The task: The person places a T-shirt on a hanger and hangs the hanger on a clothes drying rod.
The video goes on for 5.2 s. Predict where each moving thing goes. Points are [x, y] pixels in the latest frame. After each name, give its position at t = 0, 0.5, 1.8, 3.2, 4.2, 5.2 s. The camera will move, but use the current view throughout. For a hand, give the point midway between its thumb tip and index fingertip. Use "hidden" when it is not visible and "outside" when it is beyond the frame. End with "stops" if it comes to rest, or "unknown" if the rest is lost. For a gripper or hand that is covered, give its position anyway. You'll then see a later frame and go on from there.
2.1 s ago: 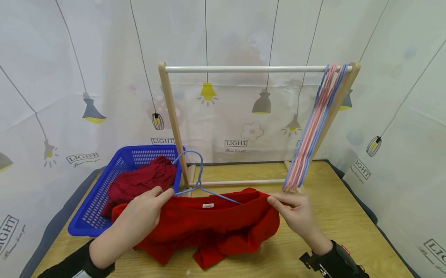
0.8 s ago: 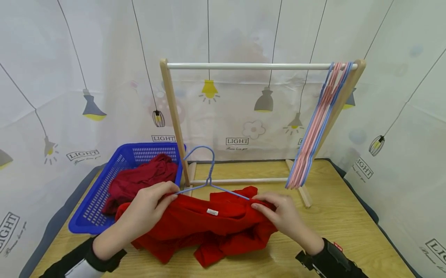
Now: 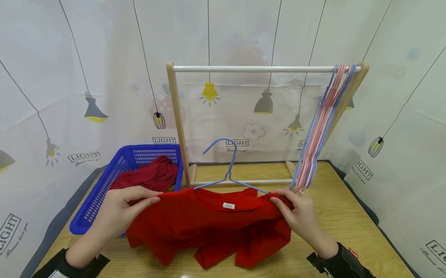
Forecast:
bright red T-shirt: [210, 225] [212, 228] [210, 227] [217, 231] [226, 219] [250, 195]
blue wire hanger: [228, 180] [225, 180] [202, 175] [218, 184] [240, 168] [270, 130]
left hand: [163, 196] [153, 202] [162, 195] [176, 198] [166, 187] [176, 193]
right hand: [268, 194] [267, 194] [283, 202] [267, 209] [293, 197] [310, 181]

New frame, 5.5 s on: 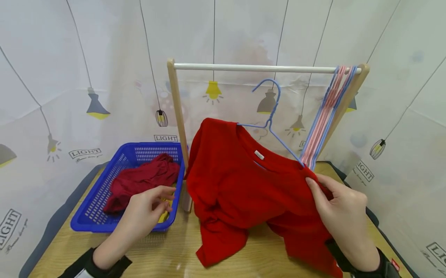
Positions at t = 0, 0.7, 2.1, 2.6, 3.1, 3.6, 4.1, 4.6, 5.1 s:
bright red T-shirt: [254, 192] [239, 183] [218, 173] [217, 179] [216, 180] [218, 181] [221, 184] stops
blue wire hanger: [268, 126] [246, 110] [210, 95] [206, 102] [205, 106] stops
left hand: [176, 194] [174, 196] [169, 208] [166, 212] [168, 211] [171, 211] [174, 211] stops
right hand: [304, 175] [276, 160] [237, 139] [233, 146] [231, 148] [236, 154] [273, 153] [303, 150] [313, 150]

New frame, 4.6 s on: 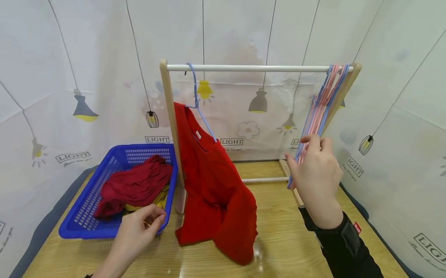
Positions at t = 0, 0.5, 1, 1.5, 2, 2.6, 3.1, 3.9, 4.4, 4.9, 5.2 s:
blue wire hanger: [317, 100] [317, 100] [317, 102] [318, 104] [319, 105] [322, 101] [323, 100] [303, 144] [296, 167] [294, 178] [294, 181]
left hand: [169, 213] [169, 213] [168, 213] [170, 213] [167, 216] [164, 218] [164, 218] [161, 216] [159, 214] [132, 179] [129, 165]
right hand: [293, 149] [303, 148] [302, 147] [307, 150] [315, 148] [320, 143] [329, 152] [320, 198] [321, 219] [321, 228] [322, 229]

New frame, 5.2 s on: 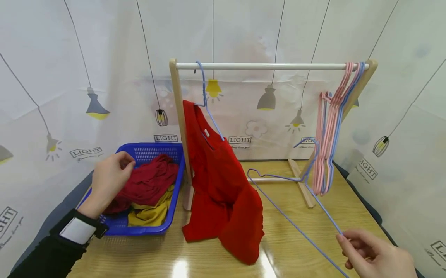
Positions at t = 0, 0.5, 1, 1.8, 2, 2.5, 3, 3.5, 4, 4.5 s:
blue wire hanger: [303, 181] [303, 181] [302, 181] [302, 181] [303, 182] [305, 182] [307, 182] [313, 182] stops
maroon shirt: [146, 183] [146, 183] [149, 181] [146, 174] [146, 170] [148, 161] [171, 203] [209, 219] [215, 235] [213, 241]
left hand: [139, 162] [152, 169] [156, 183] [145, 166] [142, 157] [140, 143] [171, 173] [214, 188] [210, 191] [195, 185]
right hand: [331, 231] [334, 232] [332, 232] [332, 232] [333, 232] [336, 234] [339, 235] [345, 236] stops

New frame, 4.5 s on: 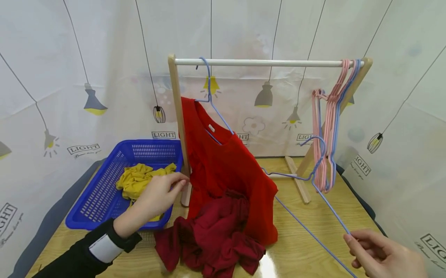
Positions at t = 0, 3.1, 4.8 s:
blue wire hanger: [311, 179] [321, 190] [331, 183]
maroon shirt: [211, 236] [219, 238] [222, 233]
left hand: [193, 181] [213, 244] [216, 185]
right hand: [342, 231] [373, 234] [377, 232]

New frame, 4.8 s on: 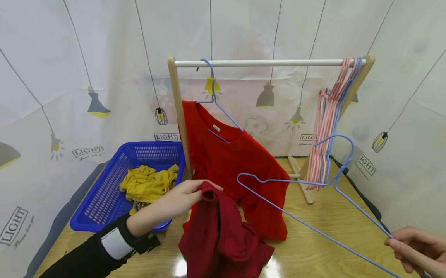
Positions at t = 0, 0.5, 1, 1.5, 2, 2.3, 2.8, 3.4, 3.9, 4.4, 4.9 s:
blue wire hanger: [334, 183] [331, 183] [329, 184] [328, 184] [324, 184] [319, 184] [316, 184] [313, 185] [306, 188] [304, 192] [301, 195]
maroon shirt: [223, 234] [220, 237] [221, 239] [222, 237] [219, 234] [215, 238] [217, 240] [215, 240] stops
left hand: [216, 186] [208, 184] [218, 207] [224, 197] [194, 192] [186, 204] [208, 212] [194, 205] [197, 195] [202, 200] [203, 204]
right hand: [381, 233] [378, 232] [376, 231] [376, 232] [371, 231] [365, 228] [363, 229] [361, 229] stops

